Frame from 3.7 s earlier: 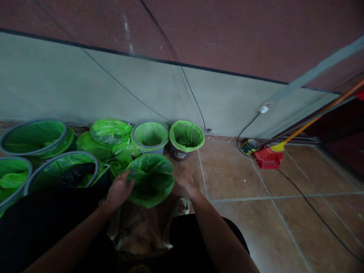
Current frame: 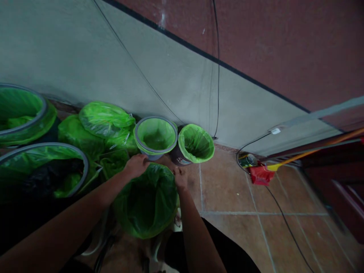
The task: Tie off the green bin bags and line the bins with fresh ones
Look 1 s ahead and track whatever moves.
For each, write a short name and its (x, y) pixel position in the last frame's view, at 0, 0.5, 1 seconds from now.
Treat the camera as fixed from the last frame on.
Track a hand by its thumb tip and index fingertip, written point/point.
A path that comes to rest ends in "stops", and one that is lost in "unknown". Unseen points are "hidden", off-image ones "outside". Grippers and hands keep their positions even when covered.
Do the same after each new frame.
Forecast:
left hand: (147, 163)/(147, 163) (144, 169)/(146, 171) (155, 162)/(155, 166)
right hand: (174, 168)/(172, 171) (167, 172)/(166, 173) (164, 167)/(162, 168)

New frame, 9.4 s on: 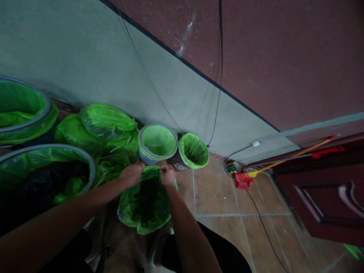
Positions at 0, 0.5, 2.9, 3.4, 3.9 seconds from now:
left hand: (139, 175)/(143, 173) (138, 172)/(140, 175) (139, 173)/(141, 171) (147, 171)/(146, 166) (140, 175)/(141, 164)

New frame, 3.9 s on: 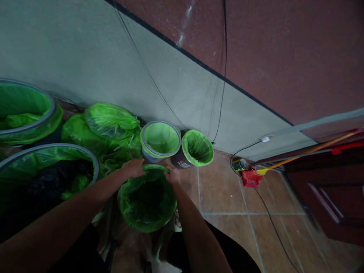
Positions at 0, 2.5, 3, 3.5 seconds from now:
grey plastic bin ring: (162, 138) (160, 139) (172, 167) (161, 192)
left hand: (143, 173)/(144, 162) (150, 161)/(150, 156) (137, 139)/(140, 145) (147, 174)/(144, 174)

